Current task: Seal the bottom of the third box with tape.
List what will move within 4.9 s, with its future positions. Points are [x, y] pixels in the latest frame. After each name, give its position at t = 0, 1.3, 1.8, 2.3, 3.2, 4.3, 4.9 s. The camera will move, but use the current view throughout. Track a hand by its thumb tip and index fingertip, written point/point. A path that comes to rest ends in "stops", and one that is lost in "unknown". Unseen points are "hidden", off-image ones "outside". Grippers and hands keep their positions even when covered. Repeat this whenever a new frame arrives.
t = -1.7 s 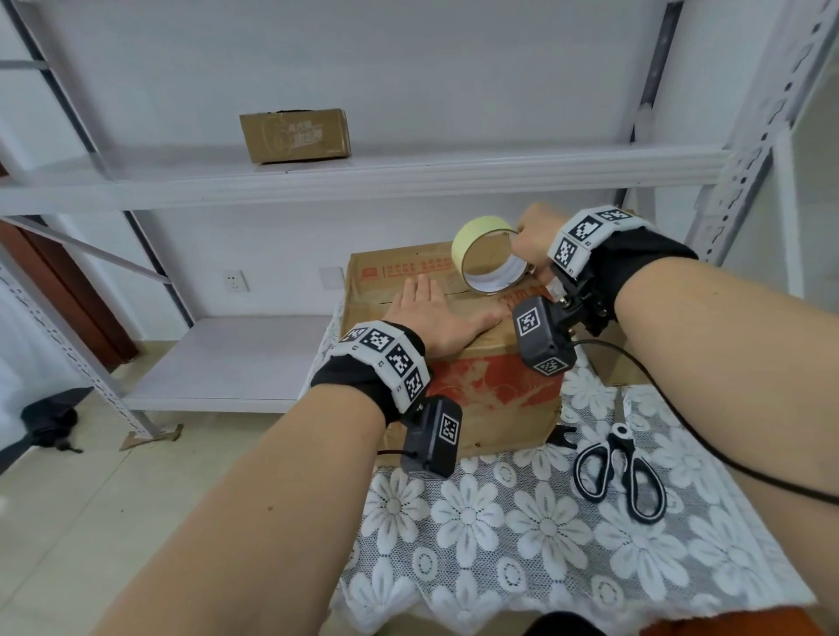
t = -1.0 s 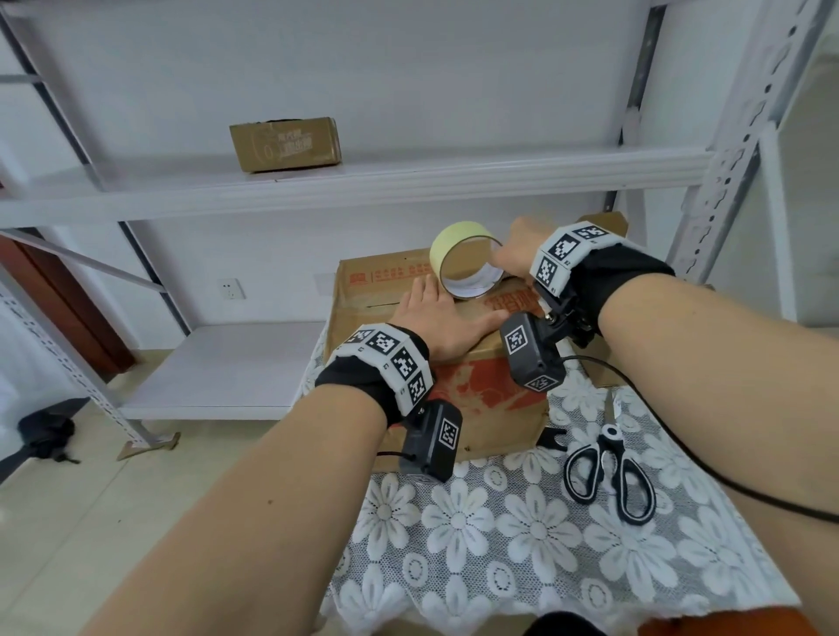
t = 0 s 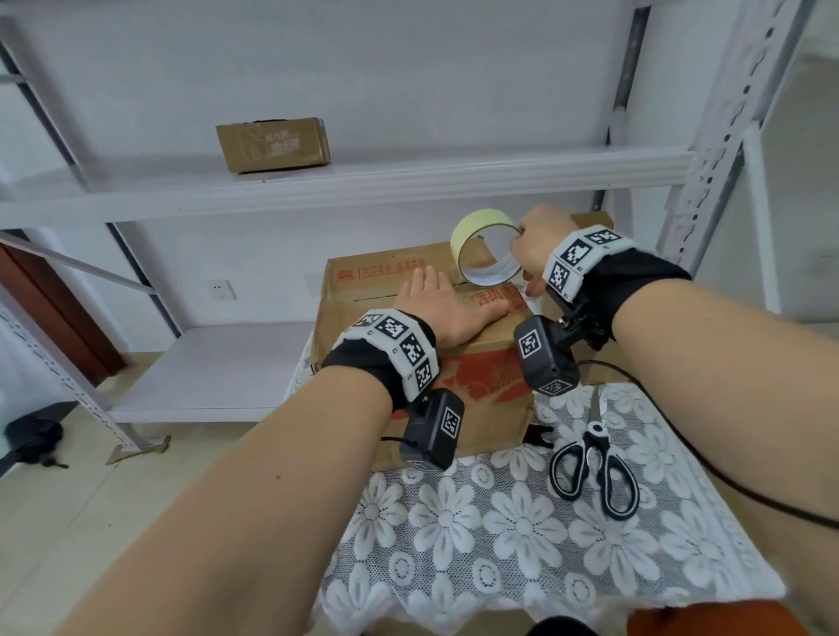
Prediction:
yellowish tape roll: [486, 247] [517, 245] [530, 248] [530, 255] [532, 284] [534, 313] hidden
left hand: [504, 306]/[436, 273] [517, 310]/[448, 279] [539, 295]/[457, 260] [530, 297]/[475, 258] [526, 300]/[497, 264] [520, 304]/[499, 304] [513, 295]/[490, 270]
right hand: [495, 239]/[519, 253] [557, 240]/[560, 250] [568, 243]/[570, 252] [565, 255]/[566, 266] [556, 304]/[547, 305] [568, 322]/[562, 313] [535, 257]/[503, 277]

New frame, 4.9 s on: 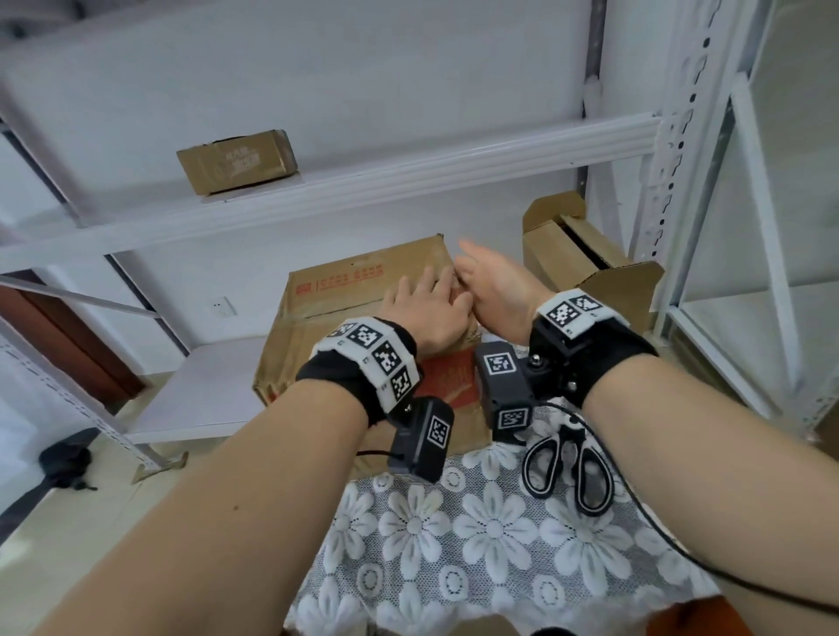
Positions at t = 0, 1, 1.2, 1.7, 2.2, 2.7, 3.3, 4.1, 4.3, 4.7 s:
black and white scissors: [569, 458] [569, 458] [569, 458] [569, 458] [563, 458] [571, 413] [520, 396] [503, 358] stops
left hand: [465, 293]/[446, 268] [469, 296]/[441, 272] [472, 293]/[443, 270] [482, 299]/[477, 280] [486, 321]/[471, 309] [488, 335]/[454, 298] [474, 338]/[444, 309] [445, 281]/[434, 291] [466, 301]/[457, 290] [455, 295]/[457, 275]
right hand: [482, 252]/[458, 274] [456, 257]/[441, 296] [501, 288]/[488, 315] [554, 419]/[569, 401] [550, 460]/[568, 450] [541, 370]/[544, 410] [494, 355]/[497, 407] [460, 316]/[480, 360] [468, 326]/[486, 363] [460, 319]/[472, 374]

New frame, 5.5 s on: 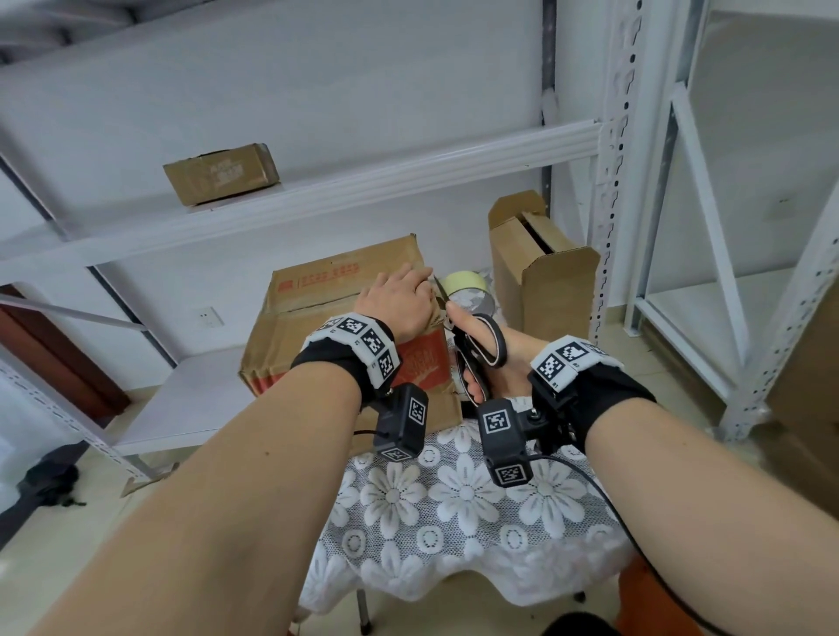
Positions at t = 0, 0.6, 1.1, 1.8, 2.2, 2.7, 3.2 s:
black and white scissors: [468, 340] [499, 371] [481, 341] [463, 314] [467, 322] [469, 322] [489, 369]
right hand: [440, 308]/[457, 357] [471, 344]/[487, 391] [457, 307]/[465, 372] [449, 277]/[441, 333] [448, 285]/[458, 332] [450, 288]/[460, 337] [451, 355]/[478, 382]

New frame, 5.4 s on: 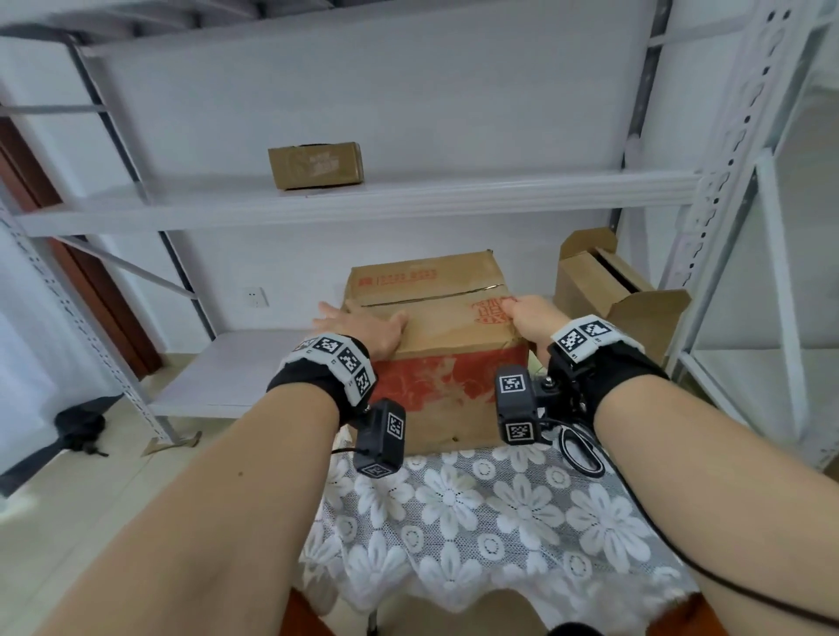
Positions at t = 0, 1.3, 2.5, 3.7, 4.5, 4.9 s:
cardboard box with red print: [433, 351] [435, 282] [418, 308] stops
yellowish tape roll: [555, 367] [555, 367] [555, 367] [555, 367] [526, 346] [521, 355]
black and white scissors: [577, 443] [577, 443] [577, 443] [577, 443] [583, 410] [590, 418]
black scissors sheath: [517, 431] [517, 431] [517, 431] [517, 431] [527, 437] [532, 441]
left hand: [399, 311]/[342, 305] [346, 295]/[350, 301] [372, 373]/[355, 349] [526, 397]/[499, 366] [516, 344]/[508, 357] [532, 434]/[528, 409]
right hand: [498, 302]/[496, 314] [526, 273]/[499, 299] [471, 346]/[466, 324] [577, 413]/[582, 407] [582, 434]/[584, 404] [572, 440]/[584, 421]

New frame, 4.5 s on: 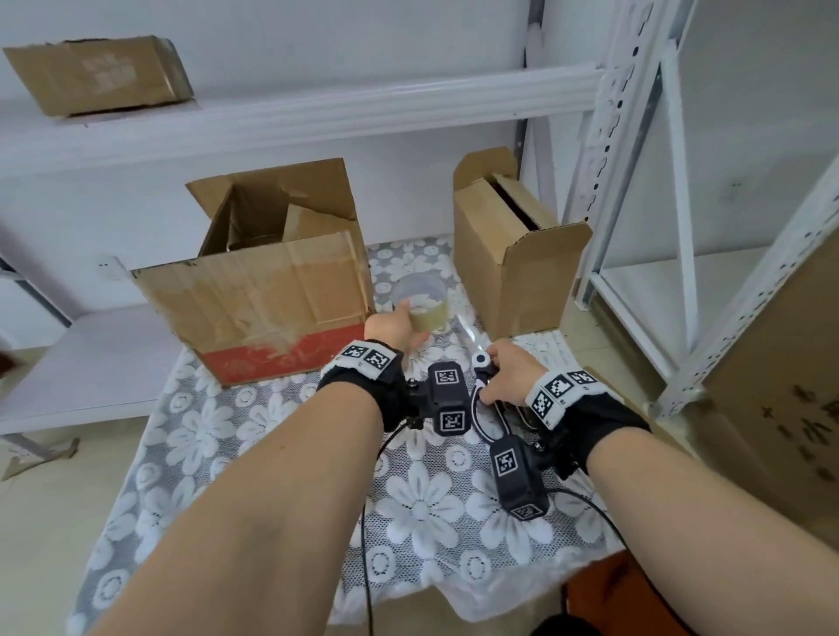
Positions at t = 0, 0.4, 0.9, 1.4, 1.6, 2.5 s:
black and white scissors: [485, 372] [491, 384] [465, 392] [414, 408] [409, 421] [396, 418]
black scissors sheath: [432, 402] [442, 404] [399, 372] [291, 363] [295, 374] [338, 375]
left hand: [408, 304]/[404, 317] [430, 410]/[427, 377] [394, 389]/[396, 377] [288, 368]/[282, 378] [286, 375]/[301, 378] [335, 372]/[345, 383]
right hand: [485, 401]/[487, 363] [472, 412]/[487, 385] [462, 399]/[445, 366] [425, 427]/[387, 381] [413, 437]/[374, 398] [402, 436]/[395, 384]

